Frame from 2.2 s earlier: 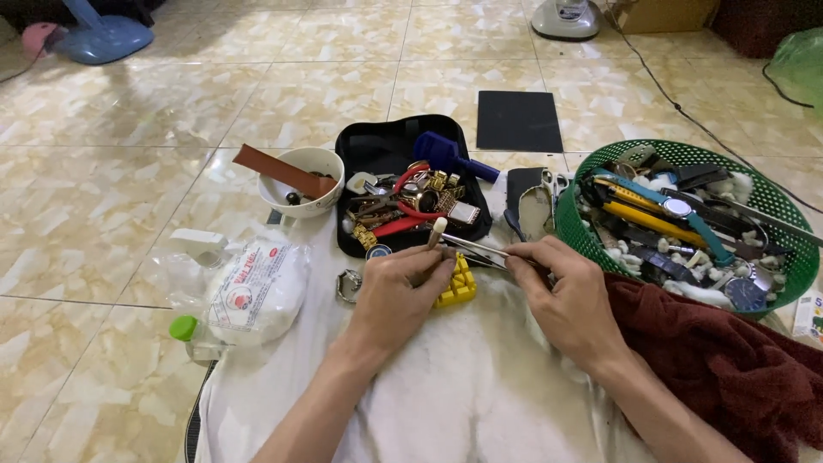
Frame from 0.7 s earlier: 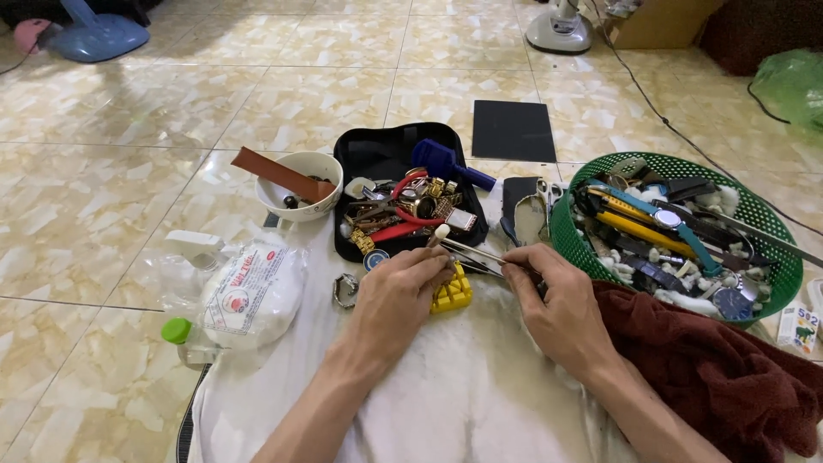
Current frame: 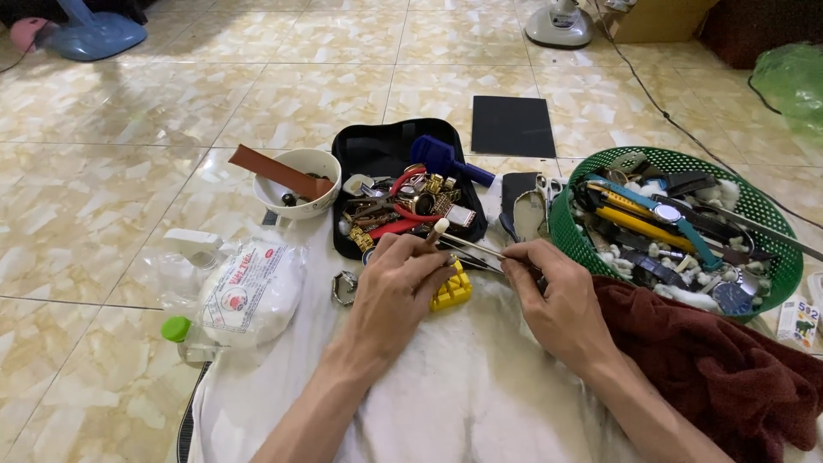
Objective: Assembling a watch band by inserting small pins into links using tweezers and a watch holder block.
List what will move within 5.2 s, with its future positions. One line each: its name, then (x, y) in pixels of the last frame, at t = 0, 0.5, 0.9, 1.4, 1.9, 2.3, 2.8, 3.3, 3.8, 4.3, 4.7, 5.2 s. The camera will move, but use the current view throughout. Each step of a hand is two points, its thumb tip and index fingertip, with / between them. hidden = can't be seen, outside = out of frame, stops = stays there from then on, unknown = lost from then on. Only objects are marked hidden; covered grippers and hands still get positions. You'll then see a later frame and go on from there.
small watchmaker's hammer with white tip: (481, 248) (484, 246) (487, 243) (499, 232) (500, 230) (499, 230) (497, 231) (496, 231) (496, 232) (496, 233) (491, 237) (490, 239)
small metal watch band link piece: (451, 257) (436, 257) (432, 245) (434, 244) (436, 246) (437, 248) (447, 260) (449, 261) (446, 260) (448, 260) (452, 265) (452, 266)
left hand: (454, 265)/(452, 259) (447, 257)/(448, 249) (442, 256)/(439, 249) (436, 252)/(431, 243) (442, 258)/(436, 250) (443, 260)/(441, 251) (451, 269)/(452, 258) (454, 268)/(454, 260) (456, 270)/(449, 261) (457, 269)/(454, 262) (456, 270)/(457, 268) (458, 270)/(457, 268)
right hand: (514, 256)/(503, 256) (516, 256)/(506, 253) (518, 254)/(509, 253) (525, 246)/(513, 245) (524, 248)/(516, 246) (526, 246)/(516, 244) (526, 245)/(514, 243) (525, 249)/(512, 247) stops

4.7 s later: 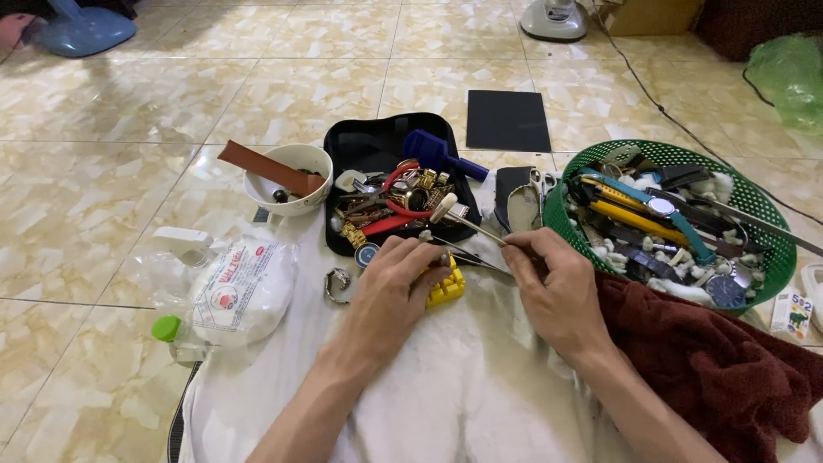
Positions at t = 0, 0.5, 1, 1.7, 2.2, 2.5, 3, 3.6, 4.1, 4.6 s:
small watchmaker's hammer with white tip: (484, 231) (483, 234) (484, 230) (483, 234) (483, 235) (483, 235) (488, 239) (494, 243) (498, 245) (501, 241)
right hand: (512, 246)/(502, 245) (512, 244)/(500, 241) (518, 245)/(505, 239) (518, 248)/(505, 239) (515, 252)/(506, 243) (517, 252)/(505, 242) (526, 246)/(511, 239) (533, 249)/(521, 243) (527, 267)/(525, 254) (537, 252)/(530, 248)

